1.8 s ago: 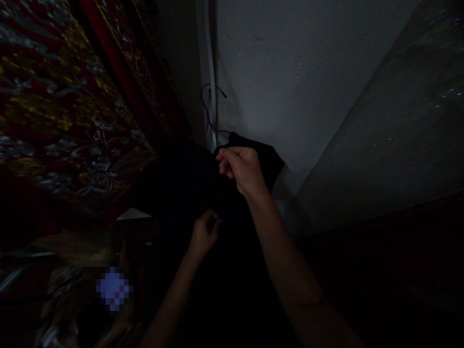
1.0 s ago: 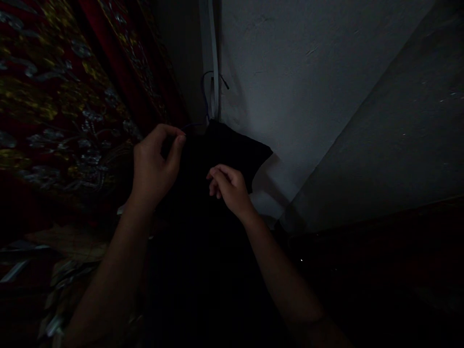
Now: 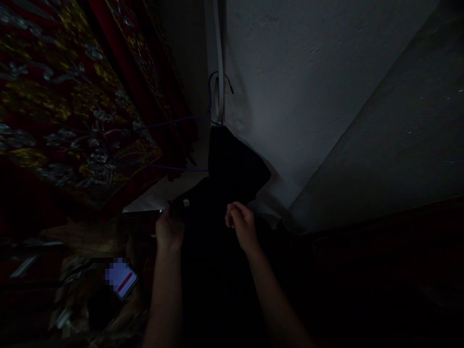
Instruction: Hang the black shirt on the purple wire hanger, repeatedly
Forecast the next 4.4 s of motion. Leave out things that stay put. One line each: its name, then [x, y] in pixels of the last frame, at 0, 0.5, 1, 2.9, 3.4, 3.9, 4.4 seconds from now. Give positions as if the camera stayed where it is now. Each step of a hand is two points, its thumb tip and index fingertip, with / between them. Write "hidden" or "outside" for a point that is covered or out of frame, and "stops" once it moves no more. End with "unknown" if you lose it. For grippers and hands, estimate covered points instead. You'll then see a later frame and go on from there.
black shirt: [216, 232] [227, 266] [223, 238] [227, 202] [203, 231] [216, 204] [217, 208]
purple wire hanger: [205, 140] [205, 140] [205, 140] [216, 129] [187, 192] [241, 138] [230, 135]
left hand: [173, 199]/[181, 207] [226, 206]/[230, 196] [210, 222]/[209, 222] [169, 141]/[173, 150] [218, 159]/[230, 170] unknown
right hand: [229, 206]/[228, 214] [224, 217]/[224, 224] [236, 159]/[228, 159] [312, 132]/[295, 134] [229, 203]/[225, 170] [258, 176]/[272, 138] [257, 181]/[266, 145]

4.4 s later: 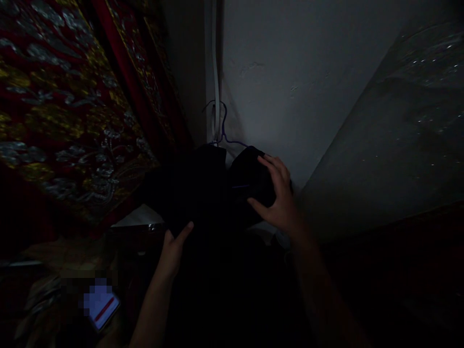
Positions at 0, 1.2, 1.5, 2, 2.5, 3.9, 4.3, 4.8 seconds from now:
black shirt: [212, 222] [202, 231] [200, 232] [213, 229] [208, 231] [203, 246] [214, 274] [217, 283]
left hand: [192, 220]/[184, 214] [199, 248]/[193, 236] [166, 231]/[156, 228] [214, 233]/[216, 244] [218, 240]/[217, 255] unknown
right hand: [249, 196]/[257, 164] [214, 237]/[215, 241] [219, 240]/[219, 247] [219, 237]/[218, 247] [229, 189]/[230, 199] [220, 224]/[220, 233] [233, 221]/[233, 231] [223, 233]/[221, 237]

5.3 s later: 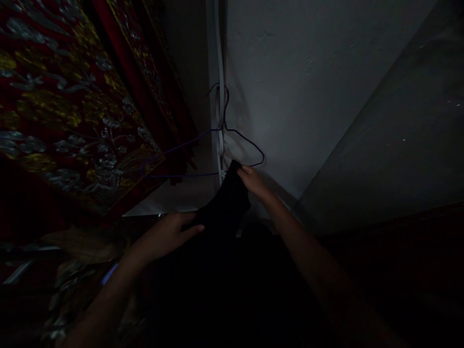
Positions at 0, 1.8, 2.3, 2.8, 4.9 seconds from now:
black shirt: [221, 246] [231, 216] [248, 229] [179, 243] [235, 223]
purple wire hanger: [218, 152] [218, 152] [206, 140] [131, 188] [224, 153]
left hand: [200, 232]/[200, 230] [178, 152]/[180, 152] [196, 115]/[220, 128] [152, 199]/[157, 203] [213, 211]/[216, 204]
right hand: [237, 168]/[235, 173] [308, 149]/[283, 162] [294, 217]/[283, 201] [234, 189]/[238, 158] [356, 177]/[336, 181]

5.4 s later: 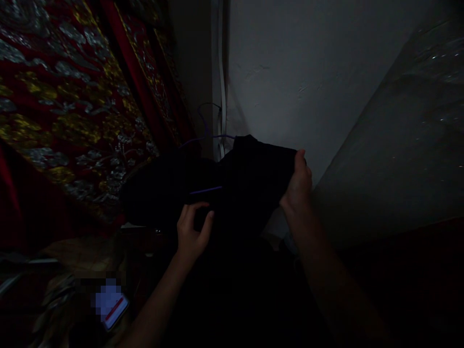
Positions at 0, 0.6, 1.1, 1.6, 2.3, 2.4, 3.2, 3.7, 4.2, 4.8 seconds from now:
black shirt: [225, 222] [229, 235] [217, 230] [217, 232] [214, 231] [214, 231] [214, 232] [217, 234] [208, 233] [218, 237]
purple wire hanger: [212, 155] [221, 160] stops
left hand: [209, 212]/[208, 207] [217, 233]/[211, 231] [229, 246]/[215, 228] [227, 245]/[220, 235] [224, 238]/[227, 236] [225, 239]/[228, 238] [220, 242]/[223, 238] [222, 244]/[224, 242] [215, 234]/[217, 236] [214, 172]/[215, 173]
right hand: [302, 145]/[284, 151] [300, 180]/[294, 178] [224, 237]/[231, 248] [233, 233]/[239, 247] [227, 210]/[229, 225] [224, 207]/[225, 224] [221, 210]/[222, 219] [225, 234]/[226, 252] [228, 163]/[231, 176] [220, 177]/[222, 190]

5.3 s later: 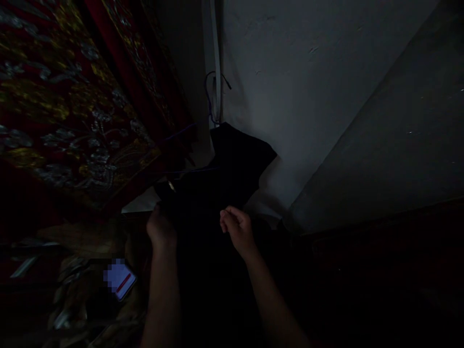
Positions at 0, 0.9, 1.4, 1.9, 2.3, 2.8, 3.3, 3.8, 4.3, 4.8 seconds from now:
black shirt: [210, 232] [233, 246] [216, 233] [212, 234] [219, 218] [235, 212] [226, 206] [223, 228] [209, 249] [212, 200]
purple wire hanger: [208, 143] [208, 143] [208, 143] [208, 143] [215, 137] [217, 137] [212, 134] [183, 141] [196, 187] [223, 115]
right hand: [221, 209]/[223, 223] [236, 170]/[225, 166] [247, 160]/[259, 171] [240, 167]/[248, 179] [274, 144]/[275, 135] unknown

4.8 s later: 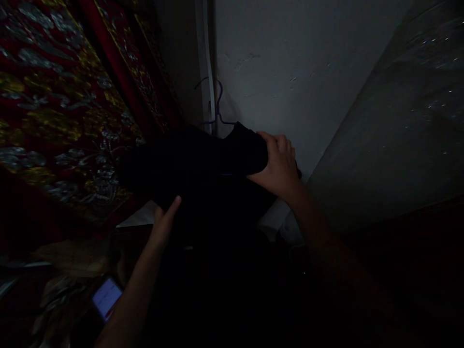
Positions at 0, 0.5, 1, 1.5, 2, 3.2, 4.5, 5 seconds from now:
black shirt: [210, 213] [207, 222] [205, 226] [208, 227] [212, 225] [214, 249] [217, 246] [219, 237]
purple wire hanger: [219, 133] [219, 149] [219, 149] [219, 149] [219, 149] [219, 149] [219, 149] [221, 156]
left hand: [179, 194]/[178, 190] [200, 227]/[192, 221] [200, 236]/[196, 234] [182, 230]/[164, 226] [224, 229]/[224, 234] unknown
right hand: [249, 169]/[259, 134] [231, 216]/[226, 232] [217, 229]/[217, 236] [225, 229]/[227, 238] [232, 177]/[231, 187] [229, 220]/[230, 233] [247, 179]/[251, 183] [265, 180]/[264, 165]

